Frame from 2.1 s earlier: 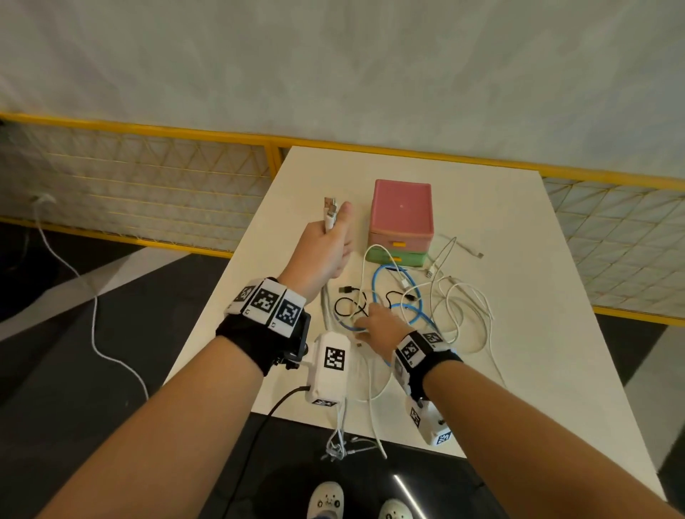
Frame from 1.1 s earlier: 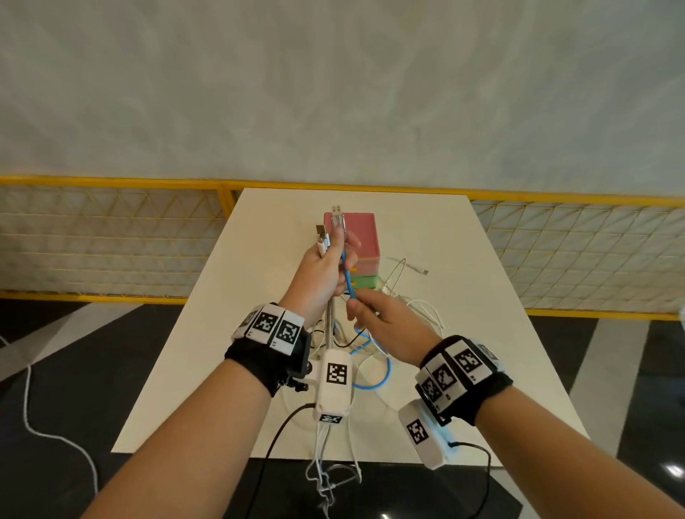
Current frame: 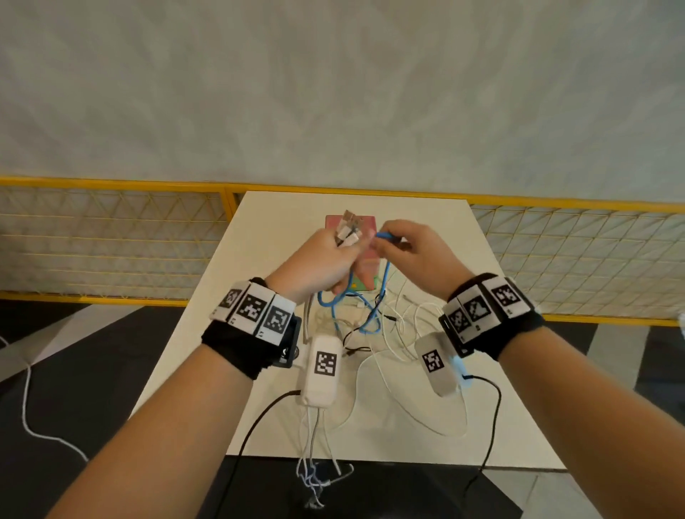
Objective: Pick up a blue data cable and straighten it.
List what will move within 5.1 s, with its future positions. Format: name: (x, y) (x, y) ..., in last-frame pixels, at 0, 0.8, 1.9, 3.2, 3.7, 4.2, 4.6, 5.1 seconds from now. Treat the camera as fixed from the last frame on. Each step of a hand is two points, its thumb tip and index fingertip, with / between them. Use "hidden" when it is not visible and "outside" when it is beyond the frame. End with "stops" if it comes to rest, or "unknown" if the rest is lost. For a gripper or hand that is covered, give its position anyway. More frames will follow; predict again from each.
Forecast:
bundle of data cables: (309, 316) (309, 414) (284, 283) (335, 307) (407, 357) (406, 351) (387, 345) (349, 311)
blue data cable: (359, 297) (357, 298) (354, 227) (384, 378) (402, 385) (401, 390) (393, 368) (356, 320)
left hand: (372, 226)/(376, 249) (377, 218)/(374, 250) (303, 146)/(304, 179) (374, 179)/(375, 247) (416, 216)/(406, 190) (418, 234)/(408, 199) (401, 226)/(394, 268) (326, 166)/(321, 208)
right hand: (372, 241)/(380, 256) (368, 236)/(360, 249) (383, 261)/(385, 276) (382, 262)/(383, 274) (381, 276)/(372, 289) (392, 254)/(385, 281) (372, 275)/(359, 260) (352, 330)/(355, 339)

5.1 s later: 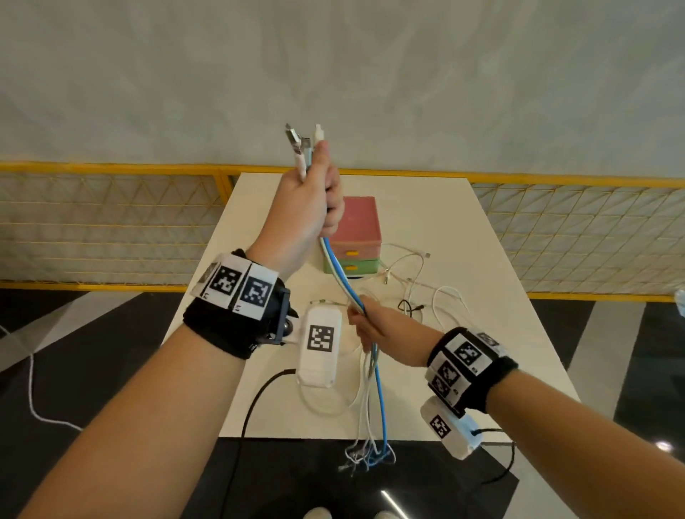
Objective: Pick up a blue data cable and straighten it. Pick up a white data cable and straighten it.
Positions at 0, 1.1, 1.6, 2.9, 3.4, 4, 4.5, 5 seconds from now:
bundle of data cables: (351, 294) (304, 285) (287, 295) (297, 253) (330, 302) (311, 347) (322, 280) (321, 391)
blue data cable: (359, 304) (305, 290) (290, 298) (324, 357) (331, 312) (315, 357) (327, 291) (326, 396)
white data cable: hidden (352, 344) (350, 308) (365, 265) (400, 242) (412, 246) (378, 215) (389, 256)
left hand: (325, 142)/(321, 187) (326, 204)/(307, 233) (285, 205)/(304, 225) (283, 140)/(289, 137) (382, 192)/(387, 233) (288, 164)/(288, 150) (345, 140)/(346, 199) (375, 196)/(376, 205)
right hand: (354, 313)/(357, 322) (339, 317)/(332, 300) (346, 282)/(337, 276) (386, 282)/(392, 298) (398, 182)/(397, 200) (400, 208)/(406, 231) (386, 234)/(387, 256) (373, 207)/(373, 228)

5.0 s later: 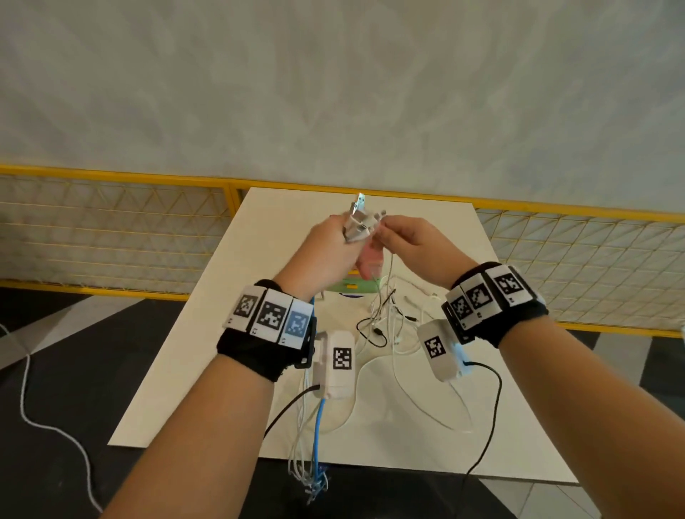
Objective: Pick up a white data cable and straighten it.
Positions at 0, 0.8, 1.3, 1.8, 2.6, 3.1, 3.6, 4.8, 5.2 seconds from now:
bundle of data cables: (315, 412) (301, 362) (299, 309) (305, 312) (301, 302) (310, 330) (351, 355) (390, 382) (377, 377)
blue data cable: (319, 417) (309, 410) (301, 315) (308, 317) (303, 309) (313, 337) (351, 361) (399, 419) (387, 390)
white data cable: (390, 278) (383, 266) (374, 231) (389, 219) (420, 257) (401, 374) (371, 436) (382, 425) (369, 410)
left hand: (378, 219)/(379, 228) (366, 211)/(375, 215) (328, 181)/(341, 201) (344, 182)/(350, 212) (352, 190)/(360, 210) (368, 225)/(387, 242) (407, 231)/(447, 271) (407, 233)/(389, 194) (366, 208)/(366, 265)
right hand: (376, 230)/(375, 250) (375, 212)/(371, 227) (386, 256)/(378, 264) (405, 240)/(391, 231) (398, 298)/(374, 221) (379, 340)/(396, 361) (357, 306)/(344, 293) (375, 282)/(372, 307) (353, 313)/(352, 326)

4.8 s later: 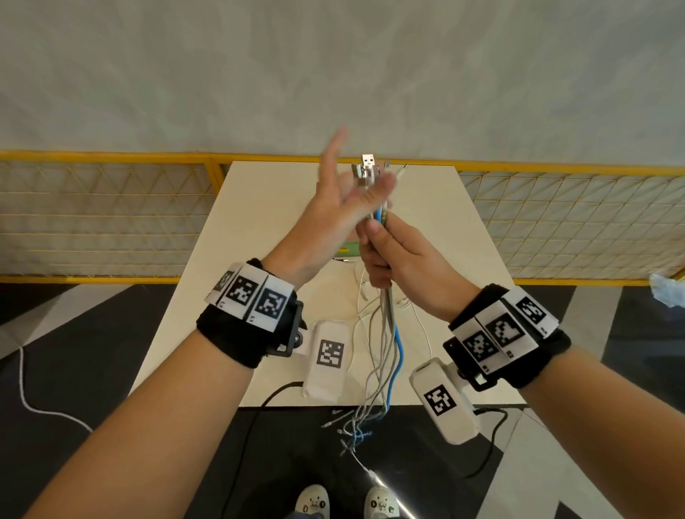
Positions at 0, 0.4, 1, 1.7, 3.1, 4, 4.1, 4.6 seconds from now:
bundle of data cables: (387, 310) (374, 312) (352, 308) (322, 275) (335, 291) (281, 276) (294, 285) (267, 267)
blue data cable: (397, 340) (384, 322) (359, 318) (324, 283) (336, 296) (317, 378) (307, 365) (300, 365)
white data cable: (382, 342) (369, 338) (350, 333) hidden hidden hidden hidden hidden
white data cable: hidden hidden hidden (386, 292) (361, 259) (366, 232) (357, 225) (343, 200)
left hand: (396, 171)/(377, 141) (356, 156)/(359, 209) (354, 177)/(366, 227) (334, 182)/(323, 214) (328, 206)/(341, 234) (230, 171)/(275, 186) (287, 170)/(322, 176) (221, 138)/(243, 160)
right hand: (368, 225)/(368, 246) (349, 259)/(349, 271) (330, 269)/(333, 284) (398, 277)/(401, 290) (361, 265)/(357, 261) (391, 234)/(403, 251) (380, 214)/(388, 232) (396, 230)/(406, 253)

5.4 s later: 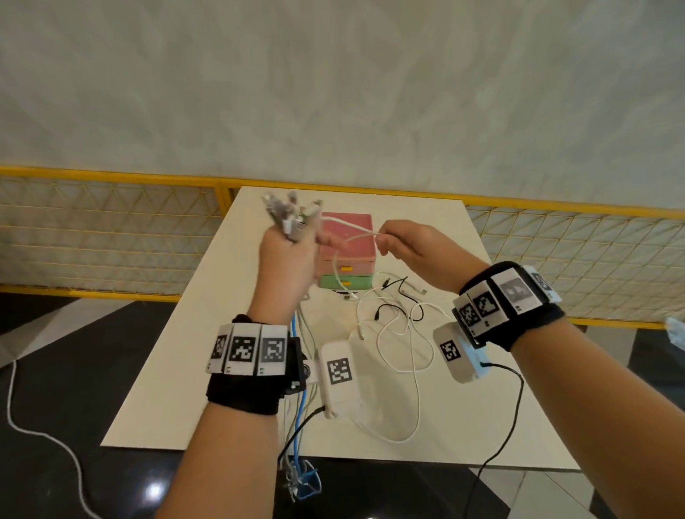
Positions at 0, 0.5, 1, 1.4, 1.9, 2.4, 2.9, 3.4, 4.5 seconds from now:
bundle of data cables: (299, 332) (302, 340) (326, 358) (368, 377) (380, 391) (391, 388) (379, 369) (363, 366) (294, 331)
blue data cable: (300, 417) (299, 345) (320, 370) (364, 380) (376, 424) (385, 421) (371, 394) (360, 385) (295, 331)
white data cable: (369, 233) (416, 281) (374, 398) (385, 419) (399, 426) (407, 423) (393, 409) (381, 405) hidden
left hand: (316, 208)/(335, 238) (342, 231)/(364, 240) (367, 236)/(402, 275) (433, 261)/(468, 290) (402, 222)/(398, 252) (405, 217)/(414, 230) (405, 236)/(405, 283) (389, 220)/(396, 277) (324, 235)/(304, 264)
right hand: (381, 237)/(385, 254) (385, 221)/(384, 229) (374, 338)/(383, 354) (365, 320)/(347, 315) (363, 299)/(360, 326) (371, 286)/(370, 308) (369, 296)/(363, 309) (355, 294)/(341, 305) (370, 328)/(365, 313)

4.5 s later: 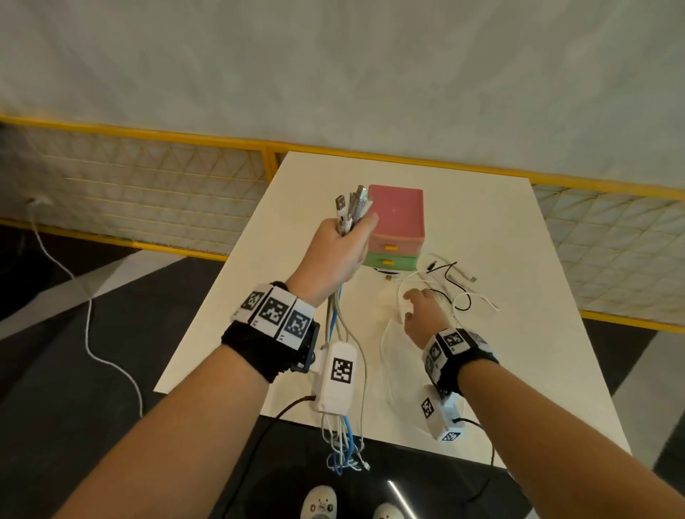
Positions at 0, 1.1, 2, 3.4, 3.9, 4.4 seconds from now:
bundle of data cables: (334, 316) (347, 317) (357, 300) (378, 282) (375, 280) (353, 282)
blue data cable: (335, 316) (342, 407) (349, 393) (361, 373) (362, 388) (354, 390)
white data cable: (412, 294) (440, 255) (427, 278) (412, 245) (417, 242) (433, 237)
left hand: (373, 215)/(350, 247) (406, 237)/(409, 257) (427, 234)/(433, 237) (422, 186)/(422, 204) (404, 164)/(411, 193) (435, 175)/(437, 195)
right hand: (411, 314)/(406, 297) (429, 214)/(424, 206) (432, 198)/(418, 219) (422, 226)/(410, 250) (409, 244)/(407, 271) (448, 235)/(450, 264)

